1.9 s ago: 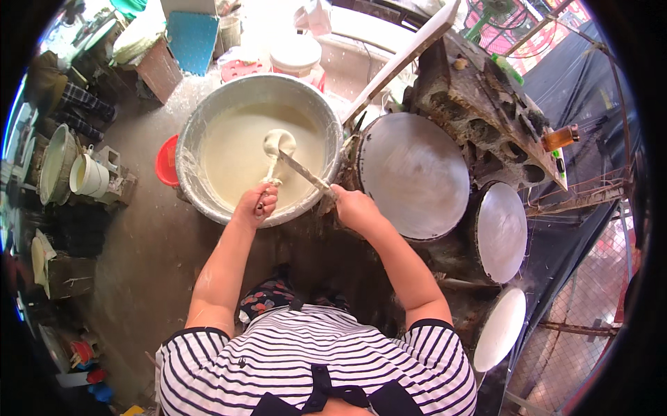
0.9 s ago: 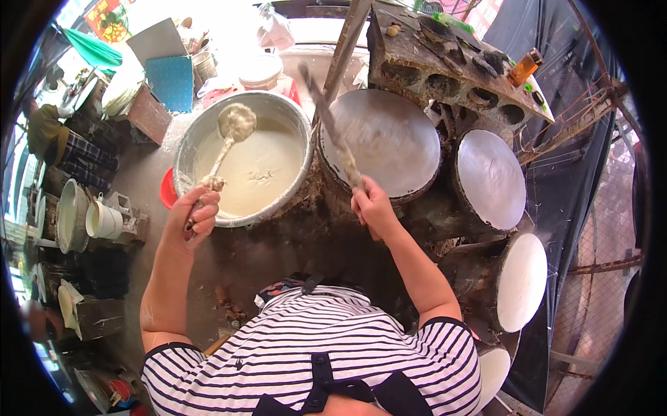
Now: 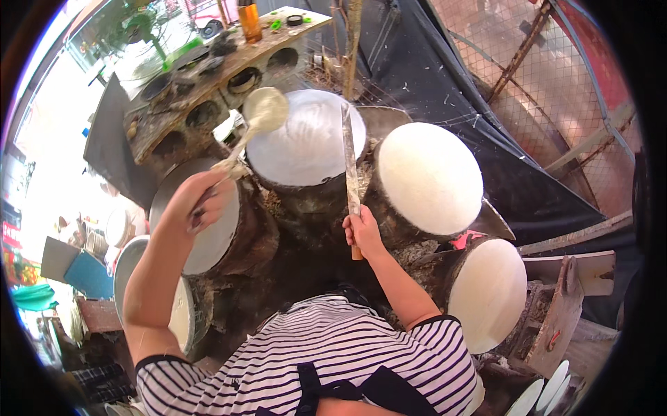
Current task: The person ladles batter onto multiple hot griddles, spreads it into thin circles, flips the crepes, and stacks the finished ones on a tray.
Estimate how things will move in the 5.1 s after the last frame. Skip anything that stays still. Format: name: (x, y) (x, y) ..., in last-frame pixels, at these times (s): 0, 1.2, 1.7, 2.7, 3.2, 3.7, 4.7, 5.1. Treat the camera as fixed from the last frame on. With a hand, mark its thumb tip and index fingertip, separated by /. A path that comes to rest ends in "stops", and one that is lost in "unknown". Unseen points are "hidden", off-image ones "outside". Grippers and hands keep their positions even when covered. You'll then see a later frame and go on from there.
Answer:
metal ladle: (242, 142) (311, 117) (289, 101) (264, 125) (249, 129) (244, 133) (225, 147) (216, 156)
long flat spreading spatula: (351, 179) (352, 156) (337, 141) (325, 132) (310, 126) (297, 131) (304, 107) (301, 130)
left hand: (222, 175)/(210, 189) (298, 152)/(295, 135) (290, 141)/(284, 131) (274, 159)/(275, 165) (262, 167)/(264, 174) (260, 169)/(263, 176) (246, 181)/(249, 186) (238, 189)/(242, 194)
right hand: (351, 216)/(349, 214) (345, 190)/(347, 182) (333, 173)/(335, 165) (330, 167)/(331, 159) (322, 154)/(321, 149) (319, 156)/(313, 147) (334, 121)/(326, 119) (345, 129)/(333, 128)

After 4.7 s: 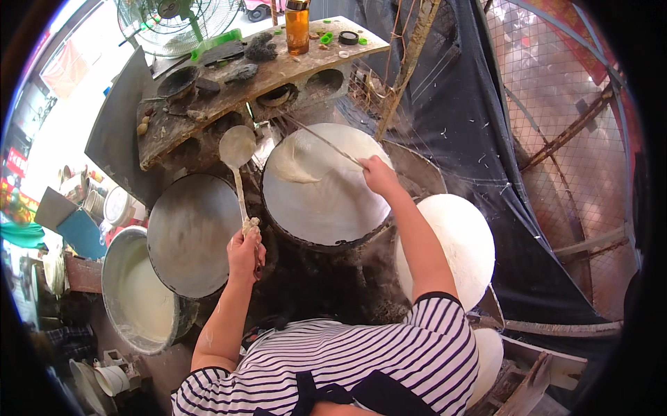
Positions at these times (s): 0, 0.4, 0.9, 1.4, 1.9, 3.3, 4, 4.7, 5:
metal ladle: (239, 184) (227, 192) (216, 212) (205, 210) (218, 216) (266, 230) (261, 216) (252, 199) (257, 202)
long flat spreading spatula: (336, 147) (327, 173) (337, 201) (273, 230) (299, 243) (351, 238) (352, 232) (384, 187) (372, 204)
left hand: (254, 229)/(257, 234) (244, 236)/(248, 242) (233, 256)/(236, 263) (212, 258)/(214, 263) (219, 260)/(221, 266) (265, 273)/(267, 281) (260, 257)/(261, 265) (246, 242)/(247, 250) (249, 242)/(253, 245)
right hand: (364, 172)/(357, 166) (373, 184)/(361, 179) (385, 208)/(381, 200) (266, 244)/(262, 246) (296, 255)/(286, 262) (351, 256)/(346, 269) (357, 258)/(359, 261) (384, 216)/(390, 193) (368, 230)/(377, 210)

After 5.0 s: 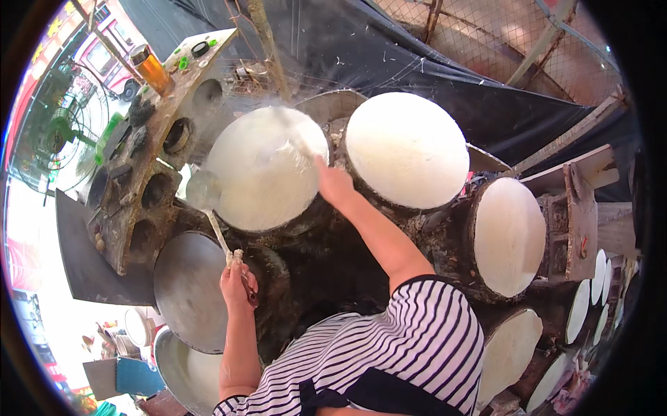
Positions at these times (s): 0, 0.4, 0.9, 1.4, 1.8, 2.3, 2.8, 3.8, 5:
metal ladle: (216, 224) (220, 219) (228, 215) (219, 226) (239, 184) (221, 215) (109, 295) (201, 399) hidden
long flat spreading spatula: (311, 154) (321, 143) (316, 181) (300, 164) (310, 200) (258, 200) (317, 153) (211, 399) (251, 404)
thin round crepe: (509, 353) (509, 353) (509, 353) (509, 353) (509, 353) (509, 353) (509, 353) (509, 353) outside
left hand: (235, 260)/(241, 261) (240, 257)/(246, 262) (247, 251)/(254, 257) (244, 260)/(250, 266) (250, 215)/(244, 210) (201, 234)/(203, 239) (114, 333)/(112, 322) (210, 408)/(209, 400) (250, 406)/(250, 402)
right hand: (324, 177)/(319, 155) (336, 178)/(332, 159) (325, 204)/(323, 186) (318, 179)/(310, 165) (317, 229)/(317, 209) (278, 230)/(277, 214) (340, 179)/(333, 165) (227, 407)/(224, 401) outside

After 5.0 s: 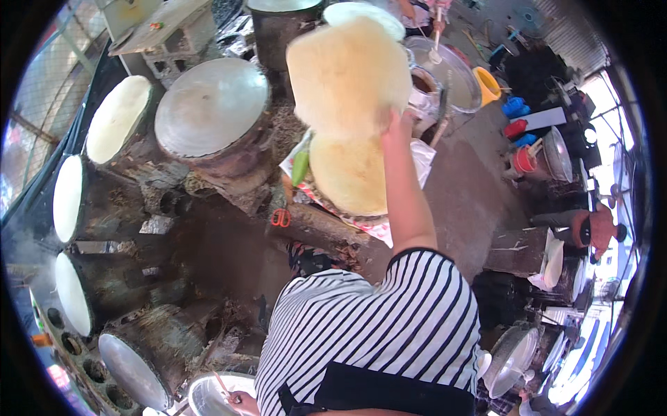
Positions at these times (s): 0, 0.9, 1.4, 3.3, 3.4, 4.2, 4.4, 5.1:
metal ladle: hidden hidden (259, 407) outside outside (110, 374) (115, 367) (124, 379)
long flat spreading spatula: (224, 387) (263, 406) (263, 400) outside outside (107, 326) (106, 329) (113, 341)
thin round crepe: (348, 81) (356, 164) hidden hidden hidden hidden hidden hidden
left hand: (225, 389)/(223, 387) (269, 412)/(270, 413) (262, 394)/(259, 388) outside outside (118, 369)/(123, 370) (126, 361)/(131, 366) (143, 376)/(142, 383)
right hand: (391, 108)/(388, 105) (329, 206)/(333, 212) (255, 380)/(260, 376) (147, 413)/outside (140, 397)/(142, 400) (118, 310)/(122, 312) (119, 314)/(122, 316) (127, 328)/(122, 331)

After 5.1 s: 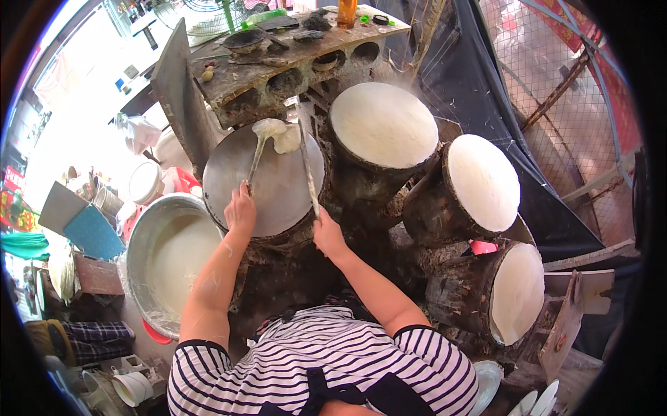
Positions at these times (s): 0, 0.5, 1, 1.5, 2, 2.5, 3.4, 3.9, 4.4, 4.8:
metal ladle: (256, 156) (227, 153) (211, 171) (187, 189) (178, 204) (177, 219) (180, 242) (174, 254) (183, 292) (185, 287)
long flat spreading spatula: (310, 177) (307, 173) (291, 164) (275, 169) (279, 171) (279, 155) (262, 157) (254, 163) (239, 180) (296, 184)
left hand: (251, 195)/(243, 183) (241, 195)/(232, 186) (235, 206)/(234, 206) (216, 222)/(218, 224) (205, 233)/(208, 237) (207, 245)/(210, 249) (214, 261)/(217, 265) (209, 269)/(213, 274) (218, 302)/(224, 307) (215, 302)/(219, 307)
right hand: (318, 218)/(317, 203) (314, 207)/(313, 196) (305, 194)/(304, 180) (293, 194)/(291, 181) (290, 194)/(289, 181) (293, 178)/(288, 167) (291, 164)/(280, 160) (287, 156)/(275, 156) (279, 152)/(265, 157) (339, 186)/(340, 182)

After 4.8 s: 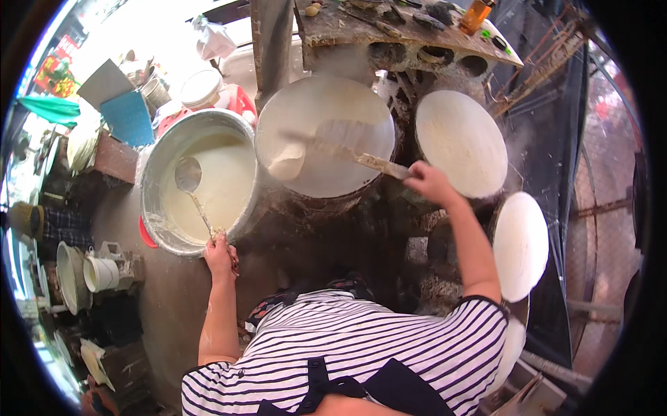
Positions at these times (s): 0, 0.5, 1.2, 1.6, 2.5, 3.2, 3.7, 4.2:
metal ladle: (199, 205) (184, 213) (198, 215) (207, 217) (223, 228) (204, 226) (212, 219) (221, 211)
long flat spreading spatula: (360, 158) (299, 210) (290, 207) (310, 211) (359, 192) (385, 165) (384, 148) (370, 144)
left hand: (222, 232)/(223, 239) (201, 239)/(201, 246) (214, 240)/(214, 248) (223, 240)/(224, 250) (243, 247)/(246, 259) (227, 245)/(230, 255) (231, 241)/(233, 252) (238, 237)/(241, 245)
right hand: (400, 183)/(402, 178) (292, 227)/(284, 230) (299, 225)/(293, 236) (319, 228)/(315, 240) (371, 205)/(372, 215) (396, 173)/(401, 177) (391, 182)/(396, 163) (384, 178)/(383, 159)

